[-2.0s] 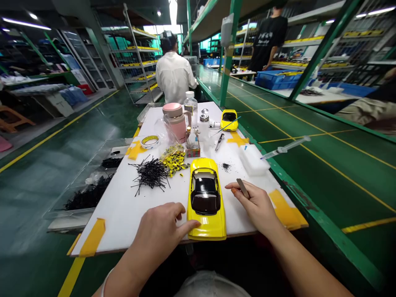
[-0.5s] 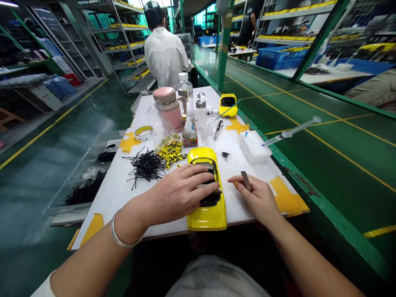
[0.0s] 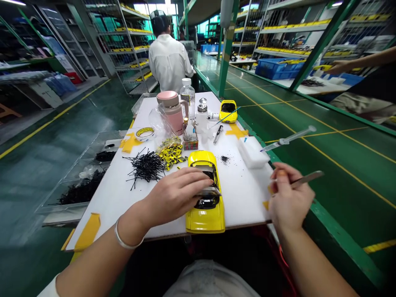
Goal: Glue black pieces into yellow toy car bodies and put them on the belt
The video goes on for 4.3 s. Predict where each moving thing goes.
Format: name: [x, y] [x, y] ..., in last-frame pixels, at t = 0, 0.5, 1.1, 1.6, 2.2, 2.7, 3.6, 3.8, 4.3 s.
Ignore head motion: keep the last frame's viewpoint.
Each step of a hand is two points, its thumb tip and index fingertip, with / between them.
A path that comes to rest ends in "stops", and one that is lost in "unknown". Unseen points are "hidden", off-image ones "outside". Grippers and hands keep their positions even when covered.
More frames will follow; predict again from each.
clear glue syringe: [287, 139] [290, 135] [256, 210] [234, 209] [233, 209] [249, 207] [263, 203] [263, 203] [287, 191]
metal tweezers: [300, 181] [294, 137] [274, 206] [254, 202] [251, 203] [272, 201] [286, 197] [285, 197] hidden
left hand: [201, 194]/[213, 183] [192, 196]/[184, 208] [198, 206]/[189, 213] [194, 202]/[190, 210] [194, 203]/[190, 211] [186, 199]/[186, 206] [149, 185]/[153, 185] [150, 184]/[153, 182] [150, 184]/[152, 187]
right hand: [278, 169]/[274, 163] [279, 133]/[278, 133] [323, 213]/[253, 237] [261, 207]/[243, 224] [253, 210]/[239, 223] [287, 208]/[257, 220] [300, 204]/[271, 217] [296, 205]/[270, 217] [300, 194]/[274, 202]

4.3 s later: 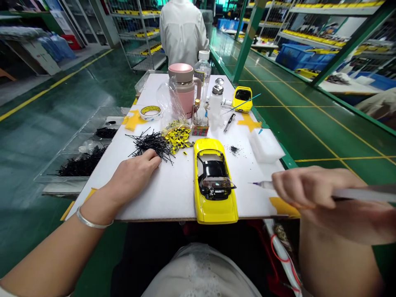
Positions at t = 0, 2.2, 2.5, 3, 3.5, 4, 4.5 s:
clear glue syringe: [328, 191] [307, 129] stops
metal tweezers: hidden hidden [269, 232] [251, 211] [244, 211] [247, 213] hidden
thin black plastic rod: hidden [189, 199] [218, 219] [222, 195] [220, 192] stops
left hand: [154, 165]/[155, 169] [176, 196]/[169, 199] [204, 218]/[201, 219] [187, 189]/[180, 177] [201, 186]/[189, 167] [207, 192]/[198, 160] [207, 192]/[199, 160]

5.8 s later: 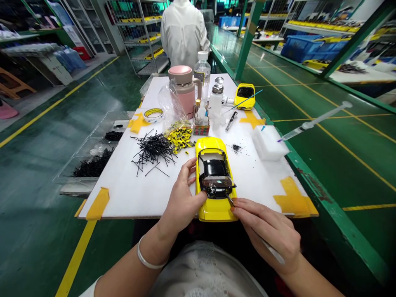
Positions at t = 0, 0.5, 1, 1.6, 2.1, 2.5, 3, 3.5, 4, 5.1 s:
metal tweezers: [257, 232] [305, 194] [272, 154] [262, 150] [259, 151] [259, 153] [258, 154] [258, 154] [264, 169] [259, 208]
left hand: [209, 190]/[200, 160] [208, 190]/[197, 160] [208, 174]/[195, 158] [206, 180]/[195, 163] [197, 177]/[191, 165] stops
right hand: [246, 217]/[232, 212] [274, 185]/[271, 182] [253, 159]/[252, 160] [247, 151]/[246, 153] [246, 152]/[243, 153] [245, 153]/[243, 153] [245, 153]/[243, 154] [245, 154]/[242, 155] [252, 164]/[242, 166] [250, 192]/[237, 188]

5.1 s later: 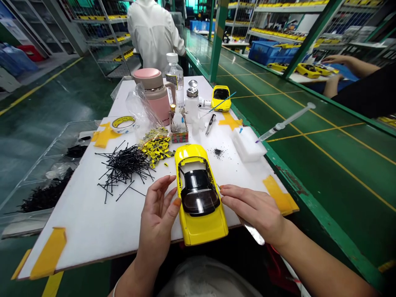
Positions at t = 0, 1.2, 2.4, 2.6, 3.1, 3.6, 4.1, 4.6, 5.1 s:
metal tweezers: [246, 223] [229, 178] [230, 178] [230, 179] [230, 178] [229, 179] [234, 174] [238, 175] [233, 202]
right hand: [235, 206]/[222, 201] [220, 182]/[219, 189] [220, 182]/[218, 187] [220, 182]/[217, 187] [220, 181]/[217, 185] [220, 182]/[217, 186] [222, 180]/[220, 183] [224, 180]/[222, 183] [233, 190]/[220, 182]

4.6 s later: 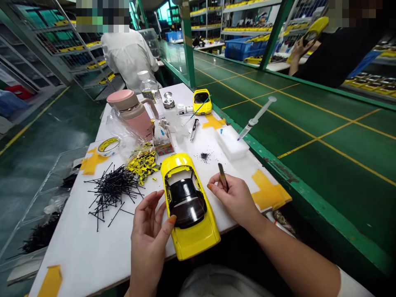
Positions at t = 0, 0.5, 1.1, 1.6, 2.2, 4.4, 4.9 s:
yellow toy car body: [202, 101] [202, 101] [202, 101] [202, 101] [202, 101] [244, 80] [236, 102]
metal tweezers: [223, 177] [221, 206] [221, 224] [221, 223] hidden hidden hidden
right hand: [210, 185]/[209, 188] [220, 193]/[206, 187] [220, 203]/[206, 193] [220, 201]/[207, 194] [222, 195]/[210, 192] [240, 86]/[245, 88] unknown

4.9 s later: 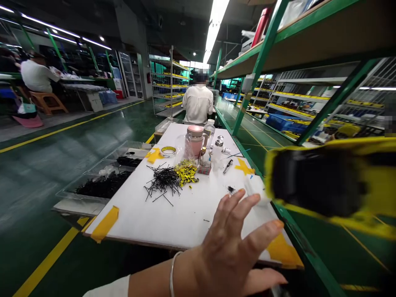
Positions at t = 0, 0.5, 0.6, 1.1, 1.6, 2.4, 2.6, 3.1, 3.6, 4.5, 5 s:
yellow toy car body: [271, 163] [250, 196] [234, 188] [214, 220] [207, 223] [210, 220] [210, 220] [210, 220] [208, 217] stops
clear glue syringe: [285, 179] [285, 179] [285, 179] [285, 179] [285, 179] [286, 178] [303, 185] [294, 204] [256, 235] [242, 238] [241, 239]
metal tweezers: hidden hidden [269, 198] [251, 210] [268, 199] [290, 184] [303, 190] [300, 204] [269, 232] [255, 236] [256, 239]
left hand: [276, 278]/[271, 224] [267, 268]/[238, 197] [257, 245]/[233, 193] [213, 219]/[216, 210] [202, 231]/[200, 200] [205, 224]/[223, 214] [208, 217]/[223, 214] [206, 223]/[224, 219] [193, 189]/[192, 185] [170, 195]/[175, 198] [173, 195]/[175, 199]

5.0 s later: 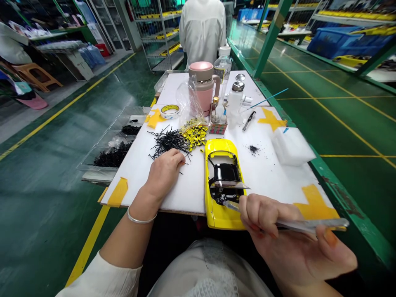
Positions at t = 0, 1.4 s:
clear glue syringe: [283, 221] [327, 216]
metal tweezers: [312, 224] [360, 217]
left hand: [181, 161]/[185, 165] [186, 164]/[193, 164]
right hand: [333, 231]/[280, 240] [386, 215]/[328, 240]

